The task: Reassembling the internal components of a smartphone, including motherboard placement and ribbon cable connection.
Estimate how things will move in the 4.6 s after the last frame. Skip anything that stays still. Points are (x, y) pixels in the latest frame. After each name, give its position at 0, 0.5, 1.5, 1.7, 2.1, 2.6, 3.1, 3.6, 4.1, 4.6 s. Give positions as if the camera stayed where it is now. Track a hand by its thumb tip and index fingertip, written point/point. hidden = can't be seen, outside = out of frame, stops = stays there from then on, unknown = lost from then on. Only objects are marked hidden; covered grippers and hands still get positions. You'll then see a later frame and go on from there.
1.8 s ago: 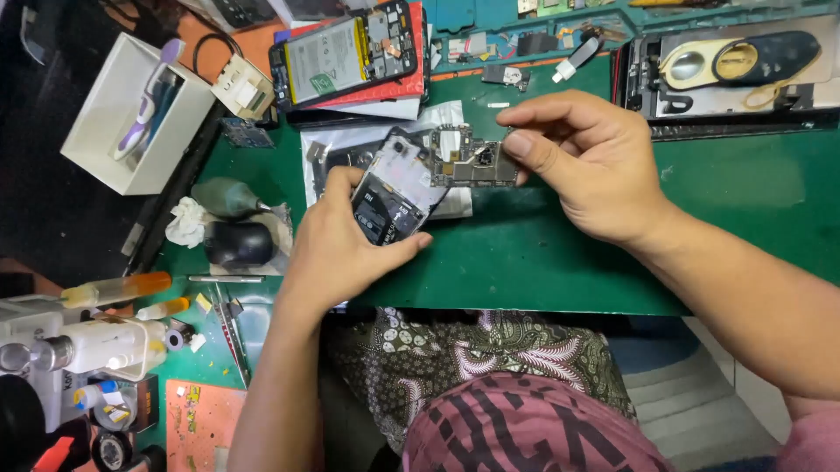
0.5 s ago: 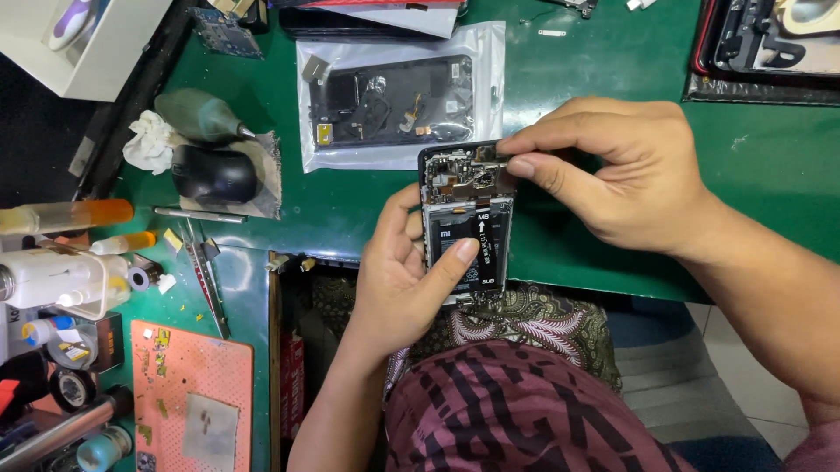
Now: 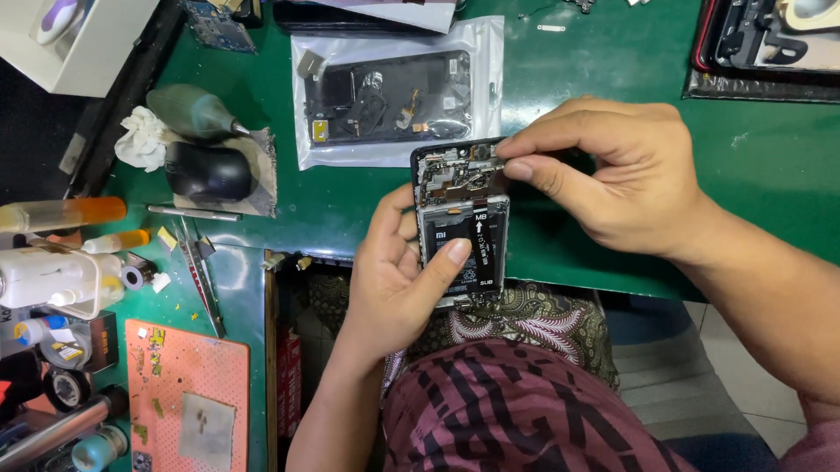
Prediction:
opened smartphone with black battery: (461, 223) (461, 223) (463, 219) (464, 223) (465, 226) (468, 229) (468, 235) (486, 255) (433, 228) (426, 234)
phone motherboard: (462, 174) (462, 175) (465, 177) (464, 182) (465, 186) (469, 192) (462, 190) (461, 218) (408, 182) (400, 199)
left hand: (461, 245)/(439, 186) (461, 247)/(439, 185) (425, 210)/(443, 193) (426, 206)/(449, 197) (431, 203)/(450, 210) (434, 200)/(445, 218) (417, 205)/(420, 242) (468, 242)/(461, 234) (404, 218)/(422, 173) (399, 244)/(426, 184)
right hand: (508, 162)/(506, 151) (503, 167)/(502, 156) (503, 156)/(508, 146) (499, 159)/(508, 149) (501, 164)/(506, 157) (506, 173)/(512, 157) (500, 195)/(492, 149) (500, 219)/(488, 190) (454, 294)/(431, 235) (444, 312)/(424, 232)

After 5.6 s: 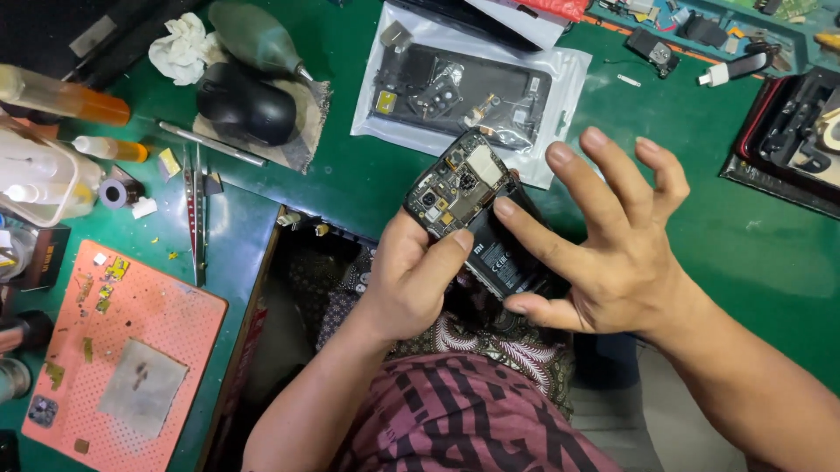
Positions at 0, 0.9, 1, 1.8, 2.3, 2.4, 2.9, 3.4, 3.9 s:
opened smartphone with black battery: (483, 223) (480, 233) (474, 233) (479, 233) (487, 226) (489, 213) (501, 205) (495, 202) (447, 179)
phone motherboard: (459, 185) (455, 194) (451, 197) (461, 206) (455, 189) (450, 181) (462, 169) (462, 164) (386, 146)
left hand: (469, 230)/(498, 196) (471, 232)/(486, 232) (465, 232)/(480, 239) (470, 240)/(463, 165) (479, 217)/(490, 187) (478, 205)/(475, 146) (513, 223)/(491, 144) (508, 222)/(494, 164) (444, 196)/(422, 136)
right hand: (513, 312)/(498, 206) (504, 314)/(492, 212) (518, 324)/(499, 221) (502, 310)/(495, 205) (490, 298)/(497, 193) (503, 303)/(519, 195) outside outside (702, 452)/(673, 443)

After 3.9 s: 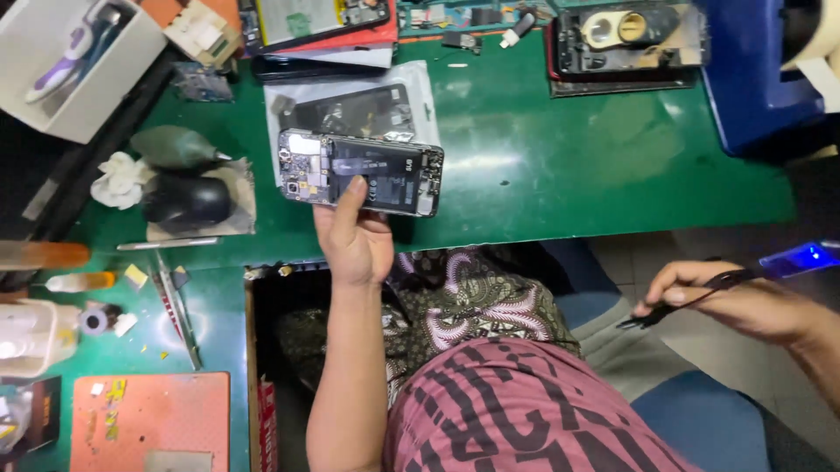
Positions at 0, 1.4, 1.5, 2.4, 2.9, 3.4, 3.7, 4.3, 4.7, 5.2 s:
opened smartphone with black battery: (361, 173) (397, 135) (397, 136) (394, 153) (399, 156) (379, 162) (333, 173) (340, 180) (343, 196) (379, 162)
phone motherboard: (304, 167) (333, 132) (334, 133) (325, 158) (328, 160) (311, 170) (268, 186) (275, 193) (279, 208) (328, 173)
braided multi-head charging cable with blue LED: (795, 260) (707, 70) (708, 72) (707, 83) (710, 84) (695, 75) (650, 69) (656, 108) (660, 127) (694, 73)
left hand: (363, 183)/(329, 152) (467, 140)/(386, 96) (468, 141)/(385, 97) (473, 153)/(386, 113) (483, 158)/(402, 122) (466, 163)/(389, 128) (417, 160)/(338, 141) (419, 169)/(356, 146) (428, 180)/(376, 163) (436, 173)/(412, 157)
right hand: (666, 296)/(647, 306) (514, 149)/(511, 137) (515, 146)/(513, 136) (520, 158)/(520, 147) (523, 157)/(523, 145) (514, 175)/(506, 117) (586, 215)/(565, 192) unknown

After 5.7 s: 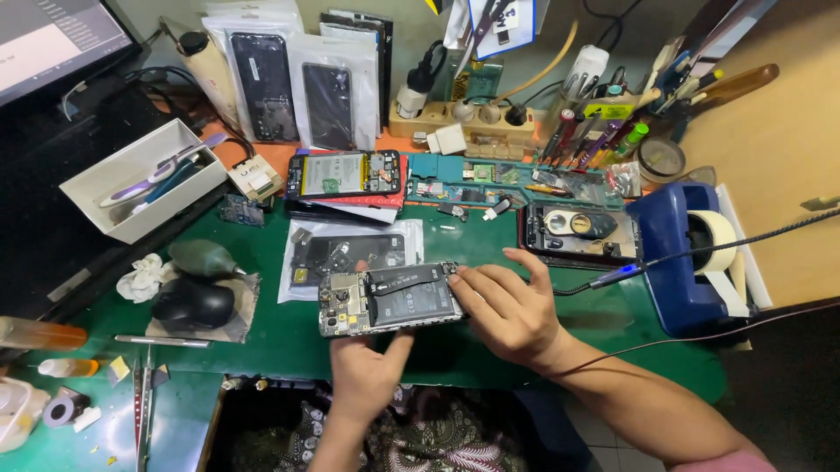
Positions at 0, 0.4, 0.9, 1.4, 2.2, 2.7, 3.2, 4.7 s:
opened smartphone with black battery: (391, 299) (396, 324) (392, 330) (404, 308) (409, 314) (403, 318) (403, 320) (403, 325)
phone motherboard: (344, 304) (345, 339) (346, 347) hidden hidden (356, 331) (357, 334) hidden
braided multi-head charging cable with blue LED: (616, 275) (599, 277) (597, 274) (600, 273) (604, 275) (580, 274) (575, 274) (603, 273)
left hand: (414, 332)/(383, 347) (324, 326)/(269, 332) (321, 340)/(346, 339) (358, 319)/(355, 306) (380, 327)/(376, 310) (352, 357)/(365, 330) (379, 344)/(362, 303) (387, 334)/(383, 328)
right hand: (468, 296)/(454, 284) (474, 312)/(453, 301) (462, 308)/(448, 305) (452, 315)/(455, 306) (464, 316)/(470, 309) (447, 315)/(462, 300) (445, 302)/(457, 302) (447, 312)/(461, 306)

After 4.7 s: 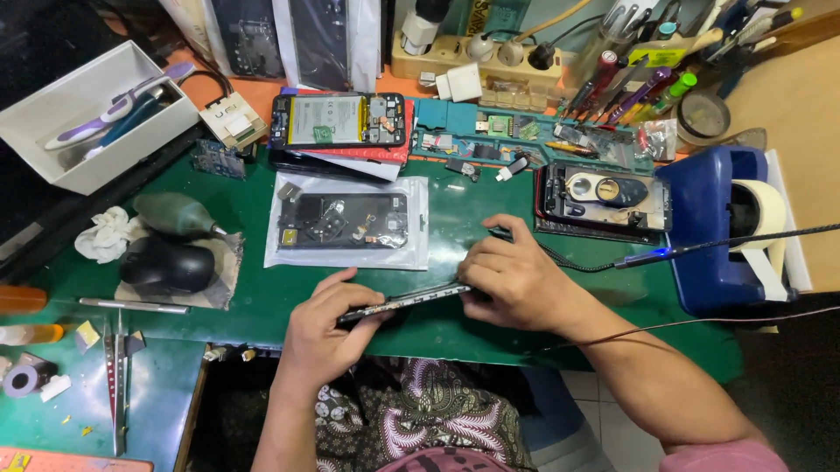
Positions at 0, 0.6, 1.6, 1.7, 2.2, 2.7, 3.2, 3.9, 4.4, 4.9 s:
opened smartphone with black battery: (404, 303) (408, 286) (403, 293) (405, 300) (414, 319) (412, 317) (404, 317) (411, 319) stops
braided multi-head charging cable with blue LED: (644, 258) (633, 261) (637, 261) (632, 263) (622, 276) (625, 285) (634, 283) (641, 285) stops
left hand: (385, 312)/(381, 306) (381, 307)/(369, 296) (382, 311)/(372, 298) (386, 316)/(374, 301) (387, 352)/(384, 328) (389, 352)/(386, 329) (388, 354)/(370, 306) (373, 343)/(366, 330) (380, 348)/(367, 323) (382, 351)/(366, 325)
right hand: (455, 290)/(471, 284) (454, 284)/(461, 273) (456, 286)/(463, 279) (457, 289)/(467, 281) (454, 346)/(478, 300) (464, 330)/(475, 306) (467, 327)/(476, 308) (462, 332)/(470, 303) (471, 331)/(477, 307) (472, 332)/(480, 310)

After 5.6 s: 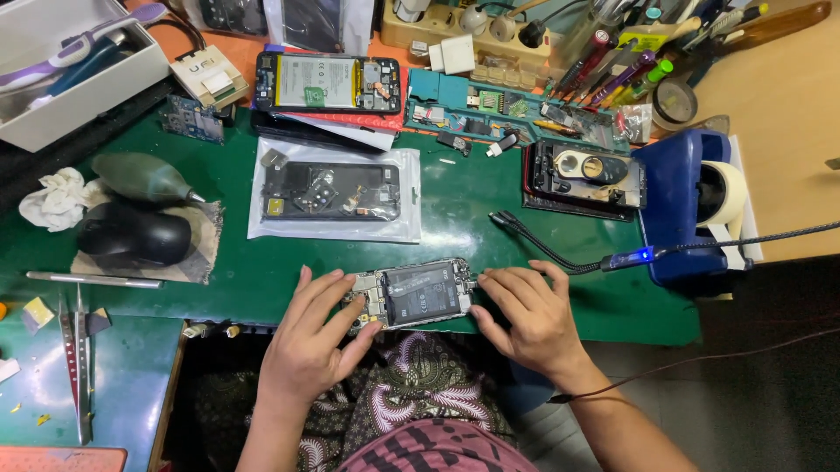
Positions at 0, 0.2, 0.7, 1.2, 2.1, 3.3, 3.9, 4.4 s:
braided multi-head charging cable with blue LED: (629, 258) (629, 258) (629, 258) (629, 258) (629, 258) (631, 246) (671, 257) (671, 257)
left hand: (382, 327)/(363, 305) (383, 319)/(362, 288) (382, 330)/(347, 281) (383, 332)/(353, 282) (391, 335)/(367, 289) (427, 346)/(444, 272) (362, 347)/(341, 263) (371, 342)/(322, 252)
right hand: (473, 305)/(480, 283) (472, 306)/(478, 278) (465, 298)/(473, 283) (463, 297)/(471, 281) (471, 304)/(478, 280) (482, 297)/(485, 289) (450, 341)/(442, 278) (435, 337)/(423, 264)

